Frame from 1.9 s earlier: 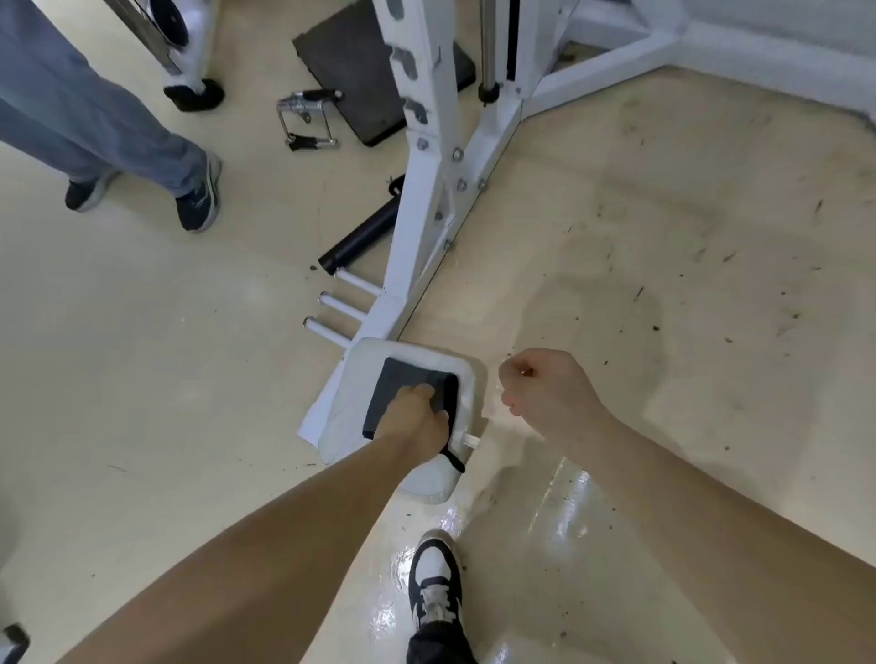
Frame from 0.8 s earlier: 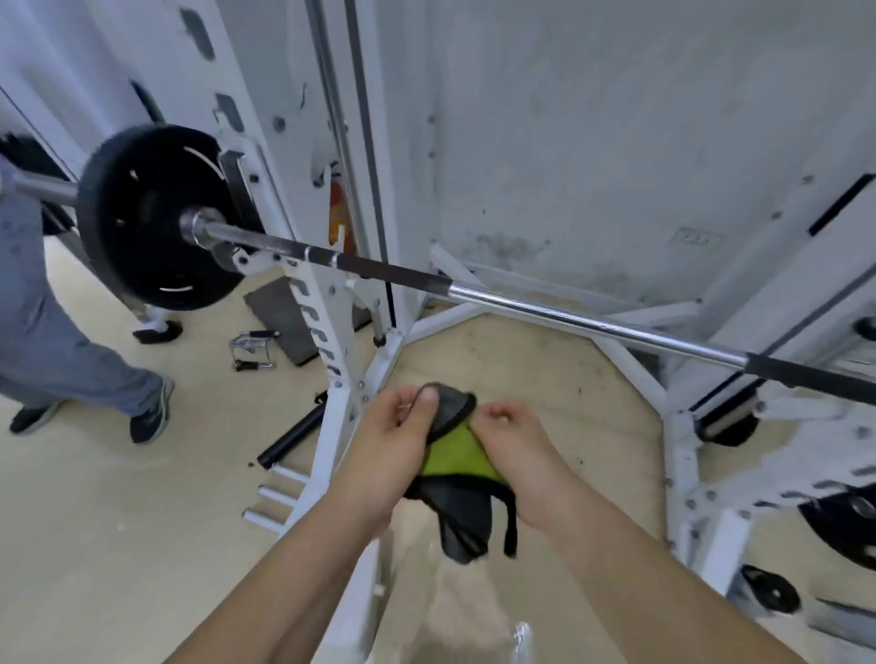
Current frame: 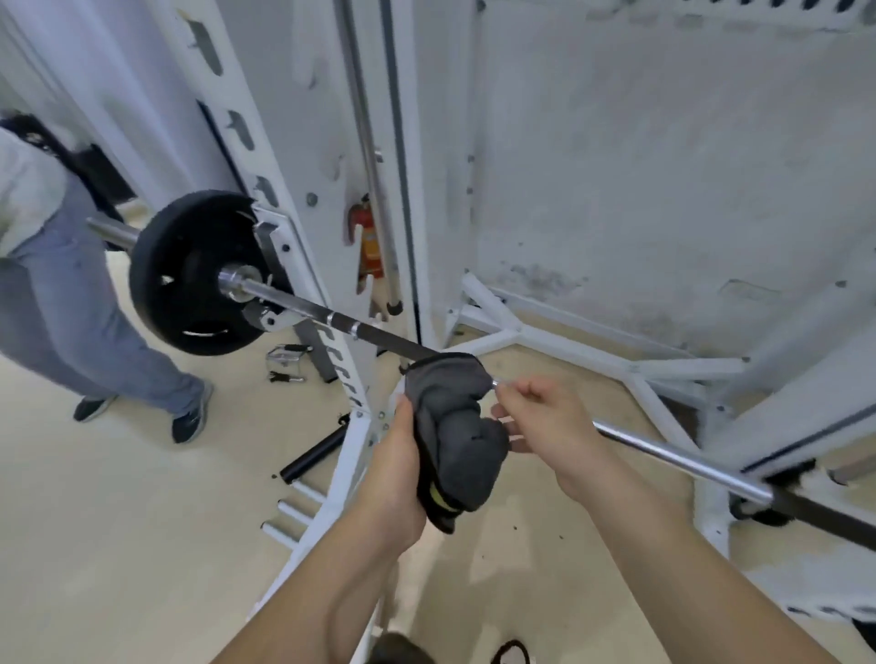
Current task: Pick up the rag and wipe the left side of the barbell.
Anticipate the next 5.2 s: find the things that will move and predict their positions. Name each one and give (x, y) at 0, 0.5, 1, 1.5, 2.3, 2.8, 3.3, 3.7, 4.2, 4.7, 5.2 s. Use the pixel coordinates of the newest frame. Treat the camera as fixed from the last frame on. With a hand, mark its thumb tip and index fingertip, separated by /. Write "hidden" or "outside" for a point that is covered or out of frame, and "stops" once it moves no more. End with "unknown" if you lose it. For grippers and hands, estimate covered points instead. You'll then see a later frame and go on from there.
gray and green rag: (453, 434) (288, 325) (301, 295) (305, 299) (291, 293) (300, 296) (246, 273) (289, 288) (351, 299) (360, 311) (302, 311)
left hand: (407, 385)/(457, 408) (279, 305)/(276, 290) (334, 337)/(337, 312) (309, 305)/(304, 299) (296, 321)/(294, 312) (300, 323)/(304, 316) (278, 291)/(262, 287) (294, 308)/(295, 296) (360, 312)/(351, 315) (359, 340)/(365, 320) (312, 308)/(299, 307)
right hand: (498, 384)/(494, 399) (387, 309)/(383, 316) (369, 317)/(372, 313) (351, 341)/(366, 331) (341, 322)/(349, 319) (339, 321)/(349, 320) (341, 323)/(351, 321) (336, 322)/(345, 322) (371, 330)/(389, 331) (381, 329)/(387, 328) (366, 331)/(389, 330)

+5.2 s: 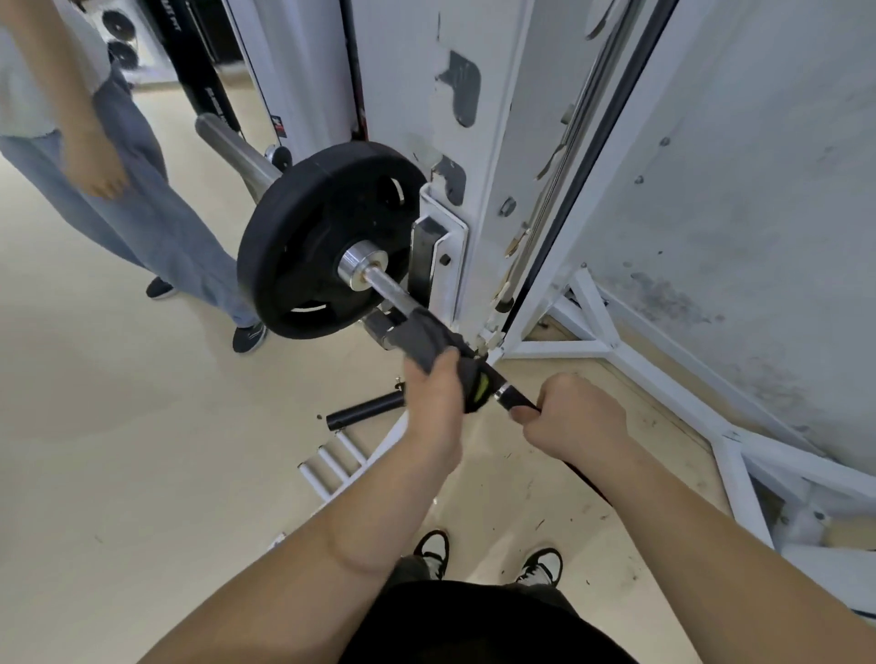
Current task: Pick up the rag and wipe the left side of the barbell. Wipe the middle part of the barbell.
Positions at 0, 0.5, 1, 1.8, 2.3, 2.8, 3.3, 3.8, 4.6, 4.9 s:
gray and green rag: (441, 355) (442, 342) (460, 364) (465, 382) (510, 388) (642, 476) (758, 612) (739, 588) outside outside
left hand: (456, 359)/(435, 343) (466, 339)/(452, 338) (487, 363)/(483, 381) (472, 364)/(460, 375) (552, 426)/(523, 408) (683, 527)/(640, 520) (768, 643)/(746, 613) (729, 594)/(710, 573) outside outside
right hand: (514, 407)/(545, 417) (514, 405)/(544, 419) (519, 407)/(543, 423) (611, 476)/(614, 455) (699, 581)/(720, 588) (708, 576)/(709, 576) (788, 663)/(792, 625) outside/(817, 644) outside outside

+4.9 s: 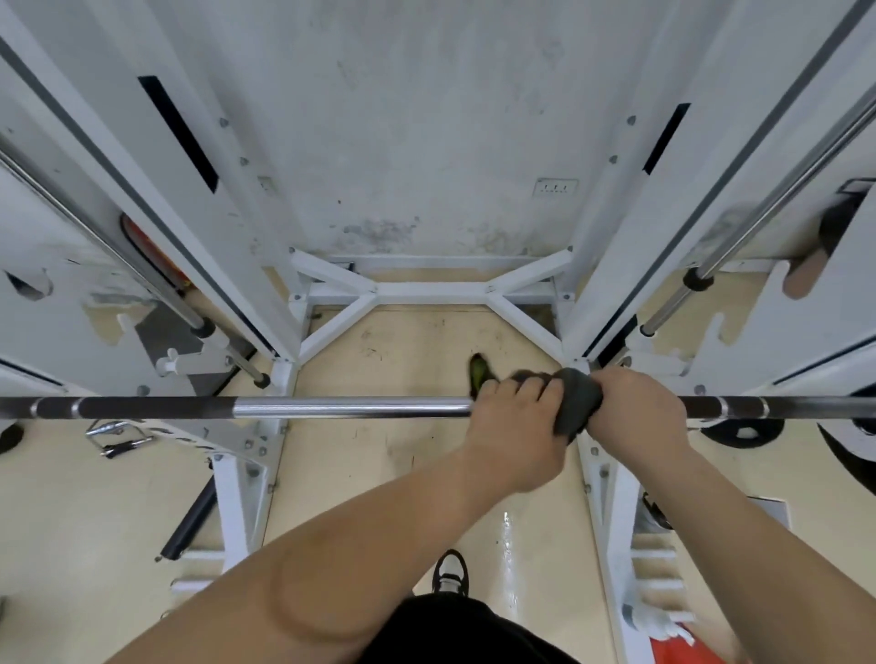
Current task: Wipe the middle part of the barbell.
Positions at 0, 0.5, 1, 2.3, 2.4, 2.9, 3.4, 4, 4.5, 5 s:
gray and green rag: (554, 394) (489, 397) (400, 401) (318, 403) (345, 410) (446, 413) (512, 419) (351, 433) (272, 391) (386, 389)
left hand: (557, 428)/(542, 392) (493, 421)/(487, 384) (397, 422)/(389, 411) (372, 408)/(313, 396) (408, 405)/(349, 410) (459, 395)/(459, 394) (525, 404)/(528, 414) (351, 421)/(360, 422) (308, 407)/(292, 414) (386, 395)/(362, 409)
right hand: (601, 413)/(590, 412) (584, 414)/(580, 406) (573, 417)/(580, 410) (571, 408)/(586, 413) (572, 407)/(588, 411) (592, 411)/(594, 413) (584, 410)/(590, 416) (407, 412)/(409, 404) (459, 400)/(455, 380) (581, 434)/(588, 398)

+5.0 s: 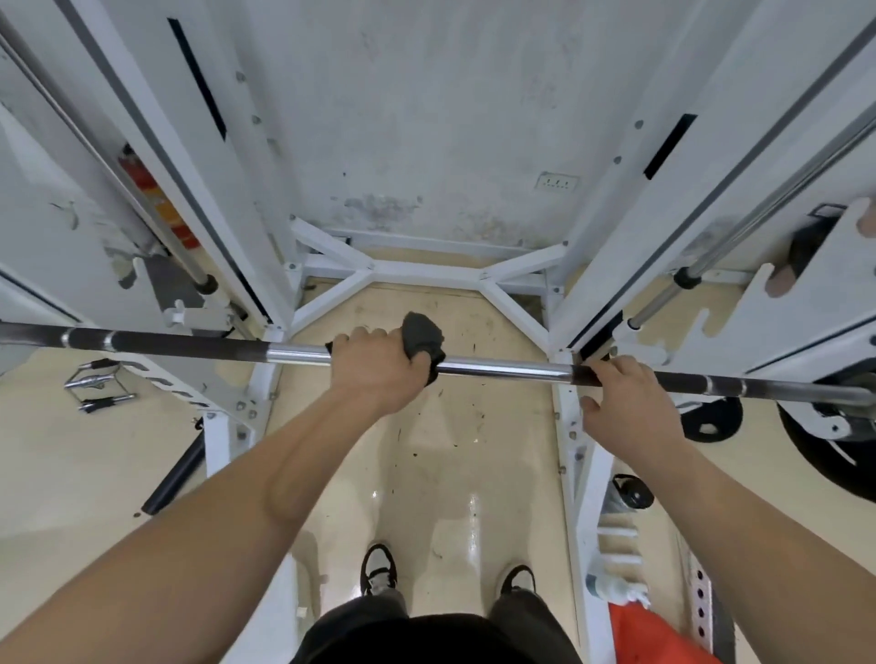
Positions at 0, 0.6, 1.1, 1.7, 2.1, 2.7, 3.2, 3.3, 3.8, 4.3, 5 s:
gray and green rag: (415, 345) (595, 365) (611, 379) (611, 371) (647, 389) (633, 385) (639, 383) (644, 377) (592, 369) (661, 449) (611, 401)
left hand: (416, 350)/(390, 363) (611, 376)/(579, 382) (605, 398)/(606, 369) (608, 390)/(611, 378) (625, 401)/(634, 372) (615, 395)/(621, 379) (631, 394)/(642, 379) (632, 388)/(637, 378) (584, 386)/(584, 375) (655, 446)/(658, 449) (613, 391)/(601, 377)
right hand: (588, 398)/(595, 368) (735, 389)/(730, 370) (740, 386)/(743, 387) (746, 385)/(746, 386) (742, 385)/(744, 385) (738, 384)/(740, 383) (741, 385)/(743, 383) (742, 385)/(743, 383) (745, 390)/(744, 387) (739, 387)/(744, 384) (736, 387)/(743, 381)

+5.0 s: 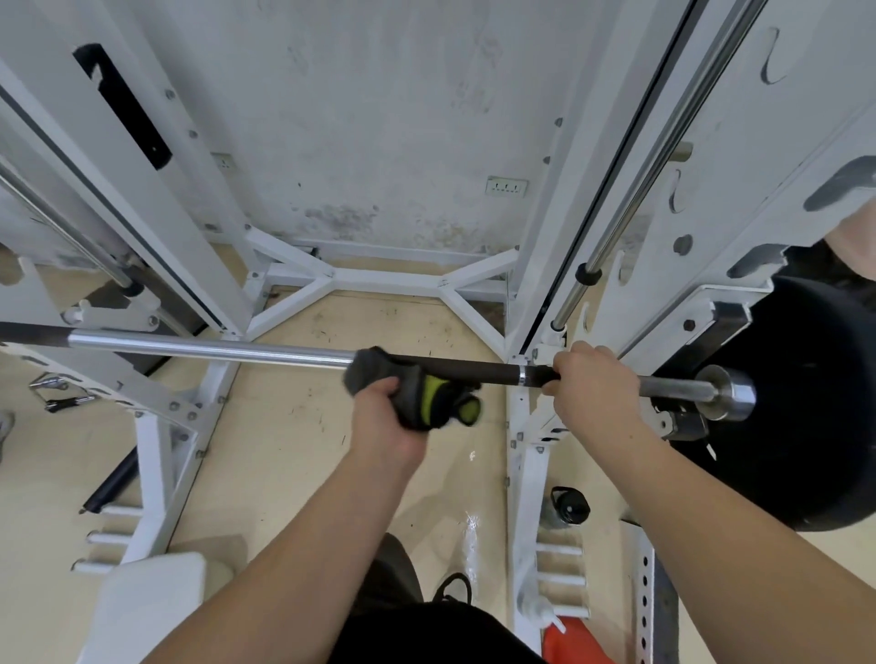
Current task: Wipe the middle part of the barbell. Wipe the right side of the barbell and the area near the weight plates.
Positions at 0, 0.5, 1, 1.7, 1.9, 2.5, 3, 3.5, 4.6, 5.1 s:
gray and green rag: (412, 390) (448, 391) (483, 384) (432, 387) (466, 378) (561, 365) (629, 377) (648, 378) (654, 383) (646, 391)
left hand: (407, 379)/(411, 366) (426, 383)/(434, 371) (469, 381)/(482, 373) (435, 386)/(445, 374) (498, 387)/(508, 373) (557, 378)/(543, 376) (622, 406)/(640, 382) (638, 418)/(652, 393) (657, 408)/(684, 387) (634, 398)/(666, 374)
right hand: (550, 377)/(562, 372) (552, 375)/(562, 373) (552, 375)/(562, 375) (554, 373)/(561, 372) (558, 371)/(562, 374) (669, 426)/(662, 402) (669, 435)/(675, 420) (768, 361)/(769, 367) (839, 341)/outside (841, 335)/outside

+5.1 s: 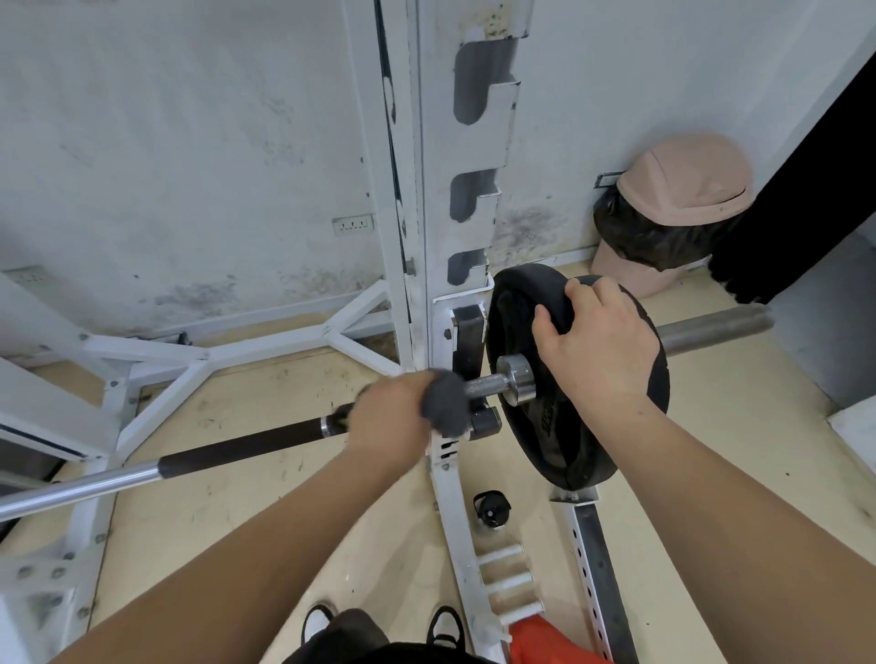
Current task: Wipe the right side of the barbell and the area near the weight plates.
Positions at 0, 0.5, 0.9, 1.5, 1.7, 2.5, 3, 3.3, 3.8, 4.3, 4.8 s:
gray and green rag: (431, 405) (420, 385) (485, 399) (418, 396) (459, 398) (420, 418) (462, 399) (478, 382) (424, 400) (484, 386) (444, 402)
left hand: (419, 417)/(447, 383) (396, 406)/(411, 360) (488, 422)/(491, 394) (386, 397)/(394, 376) (451, 425)/(460, 389) (393, 451)/(411, 404) (437, 435)/(452, 403) (479, 413)/(495, 387) (419, 394)/(401, 391) (465, 418)/(504, 386) (428, 414)/(454, 391)
right hand: (548, 310)/(577, 294) (549, 314)/(579, 301) (550, 313)/(579, 300) (552, 312)/(582, 294) (553, 314)/(583, 296) (523, 367)/(523, 341) (465, 433)/(485, 436) (477, 439)/(497, 437) (463, 433)/(483, 430) stops

